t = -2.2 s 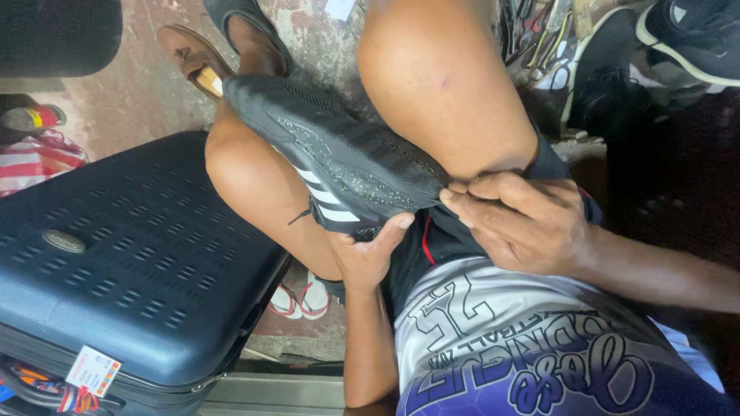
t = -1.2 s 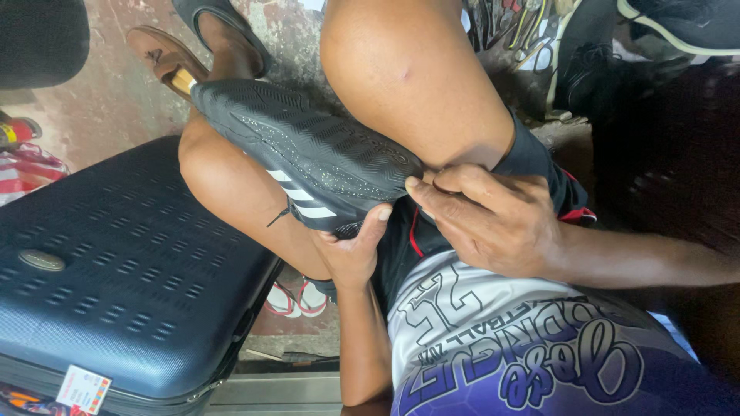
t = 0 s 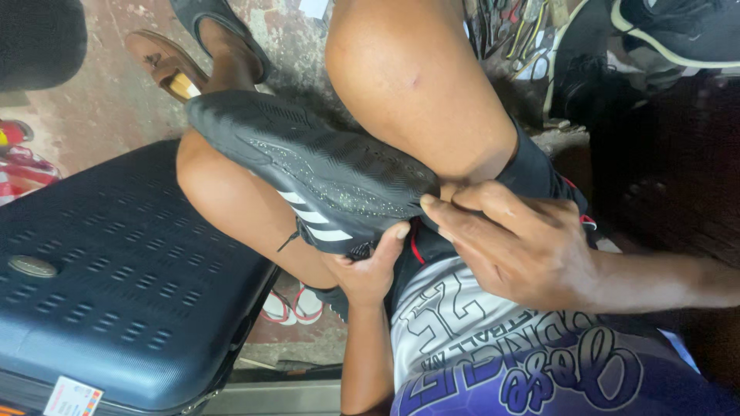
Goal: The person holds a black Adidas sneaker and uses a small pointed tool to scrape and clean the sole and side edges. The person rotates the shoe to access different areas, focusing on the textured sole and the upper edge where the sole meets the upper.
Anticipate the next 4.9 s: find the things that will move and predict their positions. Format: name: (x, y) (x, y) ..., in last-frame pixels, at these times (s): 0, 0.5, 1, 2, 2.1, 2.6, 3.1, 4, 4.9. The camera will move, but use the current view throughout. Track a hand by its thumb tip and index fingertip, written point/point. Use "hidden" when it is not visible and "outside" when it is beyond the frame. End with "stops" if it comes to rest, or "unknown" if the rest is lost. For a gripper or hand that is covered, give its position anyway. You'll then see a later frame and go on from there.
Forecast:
black Adidas sneaker with white stripes: (317, 173) (311, 168) (312, 168) (290, 177) (291, 176) (294, 178) (292, 179) stops
wooden-handled pointed tool: (446, 196) (435, 184) (431, 187) (435, 185) (434, 184) (429, 187) (425, 187) hidden hidden
right hand: (449, 223)/(429, 198) (440, 218)/(419, 189) (437, 218)/(415, 187) (439, 214)/(420, 188) (440, 214)/(419, 187) (434, 216)/(412, 185) (431, 219)/(406, 186) (426, 217)/(397, 192) (418, 221)/(385, 190)

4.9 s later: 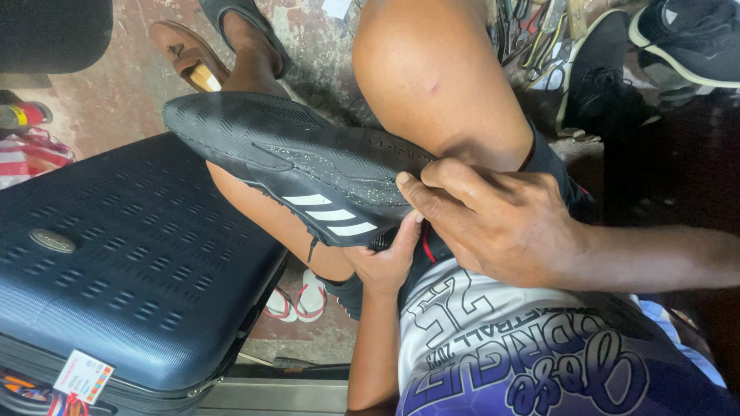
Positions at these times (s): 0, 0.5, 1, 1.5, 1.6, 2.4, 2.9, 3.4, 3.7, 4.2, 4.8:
black Adidas sneaker with white stripes: (308, 166) (303, 168) (300, 168) (295, 169) (296, 169) (313, 174) (315, 187) (334, 191) (352, 201) (351, 197) (314, 229)
wooden-handled pointed tool: hidden hidden hidden (405, 181) (400, 180) (455, 178) (427, 197) (436, 174) (460, 157) (514, 169) (489, 207)
left hand: (421, 213)/(389, 199) (419, 215)/(392, 202) (419, 216)/(396, 200) (420, 217)/(398, 202) (421, 217)/(397, 201) (421, 227)/(403, 213) (426, 257)/(399, 233) (432, 268)/(398, 242) (432, 282)/(393, 245) (452, 275)/(410, 246) (445, 271)/(423, 250)
right hand: (434, 213)/(406, 181) (433, 218)/(390, 181) (424, 217)/(378, 178) (426, 222)/(379, 183) (426, 220)/(377, 182) (417, 187)/(387, 165) (401, 221)/(368, 181) (412, 201)/(379, 149) (439, 191)/(409, 136) (479, 191)/(459, 154) (477, 273)/(460, 191)

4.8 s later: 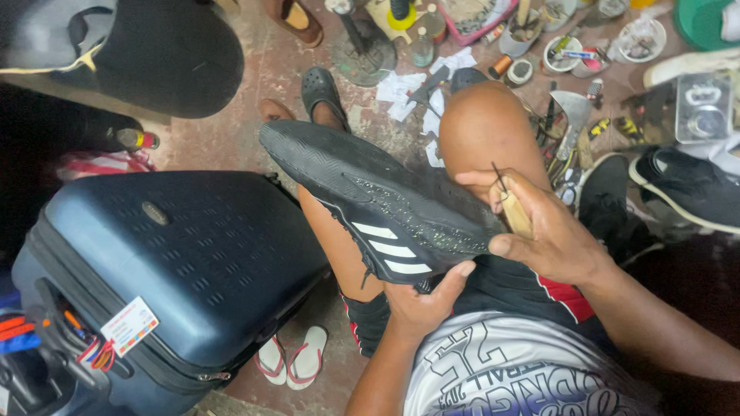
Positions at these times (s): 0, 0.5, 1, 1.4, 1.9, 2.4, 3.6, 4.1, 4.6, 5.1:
black Adidas sneaker with white stripes: (382, 206) (400, 203) (448, 195) (461, 209) (398, 185) (379, 158) (382, 139) (377, 134) stops
wooden-handled pointed tool: (512, 208) (527, 161) (540, 112) (477, 101) (513, 108) (551, 115) (468, 202) (468, 200) (455, 208) (452, 203)
left hand: (470, 265)/(456, 243) (476, 310)/(455, 253) (325, 267)/(324, 265) (413, 225)/(430, 171) (356, 175)/(385, 129) (345, 171)/(353, 136) (323, 112)/(316, 96) (311, 111)/(313, 99) (304, 122)/(309, 103) (305, 119)/(312, 103)
right hand: (499, 246)/(491, 203) (494, 202)/(501, 166) (520, 187)/(527, 131) (492, 187)/(468, 128) (471, 47)/(446, 62) (551, 80)/(518, 99) (444, 222)/(451, 184) (472, 211)/(460, 195) (453, 228)/(443, 206) (446, 220)/(439, 200)

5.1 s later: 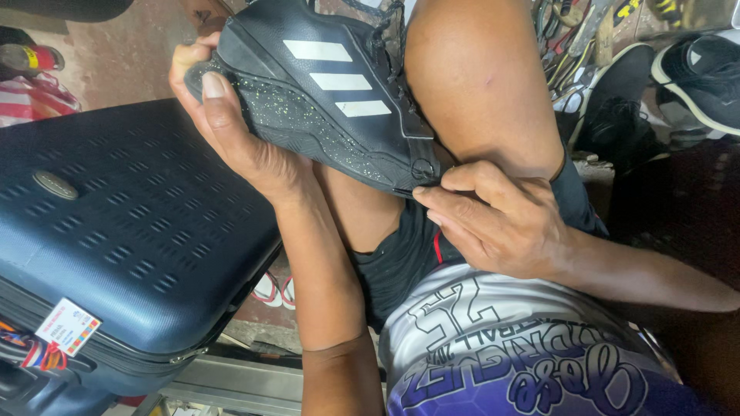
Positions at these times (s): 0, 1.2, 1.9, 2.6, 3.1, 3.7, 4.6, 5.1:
black Adidas sneaker with white stripes: (324, 98) (312, 92) (323, 98) (321, 97) (322, 102) (303, 129) (314, 125) (319, 126)
wooden-handled pointed tool: (439, 191) (402, 171) (445, 187) (441, 187) (443, 185) (435, 195) (431, 190) (429, 187)
left hand: (208, 89)/(218, 54) (216, 86)/(213, 65) (198, 91)/(214, 60) (199, 92)/(212, 60) (197, 99)/(214, 64) (180, 151)/(192, 112) (191, 158)/(203, 123) (200, 160)/(205, 126)
right hand: (432, 211)/(422, 191) (395, 170)/(384, 146) (445, 210)/(430, 184) (440, 208)/(418, 190) (439, 206)/(421, 183) (447, 221)/(418, 191) (439, 216)/(410, 186) (435, 214)/(409, 182)

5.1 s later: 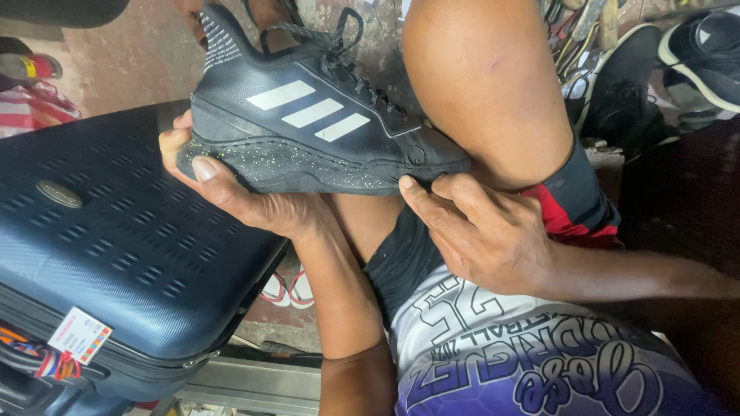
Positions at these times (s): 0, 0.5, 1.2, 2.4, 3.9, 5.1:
black Adidas sneaker with white stripes: (312, 127) (318, 125) (306, 134) (333, 103) (345, 109) hidden
wooden-handled pointed tool: (427, 185) (423, 182) (447, 186) (422, 180) (401, 147) (399, 166)
left hand: (192, 169)/(196, 133) (200, 167)/(201, 126) (186, 167)/(197, 119) (219, 61)/outside (245, 25)/(254, 17) unknown
right hand: (435, 212)/(406, 181) (430, 210)/(400, 179) (427, 189)/(395, 167) (446, 189)/(408, 185) (438, 167)/(389, 185) (415, 186)/(386, 187)

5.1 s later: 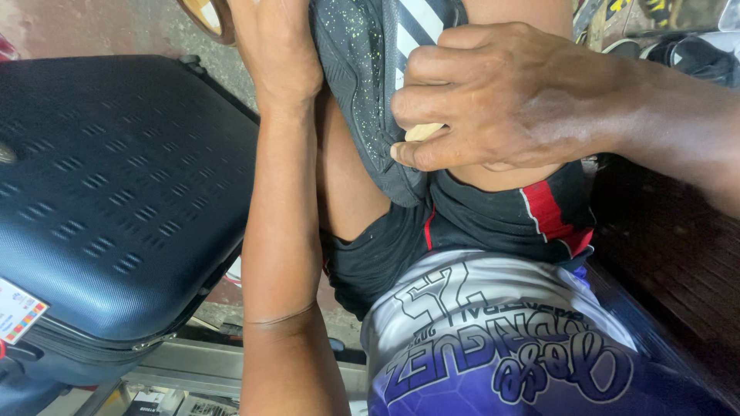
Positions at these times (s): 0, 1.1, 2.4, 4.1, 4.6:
black Adidas sneaker with white stripes: hidden hidden (366, 65) (379, 80) hidden
wooden-handled pointed tool: (422, 133) (470, 135) (450, 154) (438, 159) (436, 157)
right hand: (437, 155)/(405, 155) (463, 170)/(431, 160) (458, 174)/(441, 159) (459, 179)/(412, 167) (458, 177)/(408, 168)

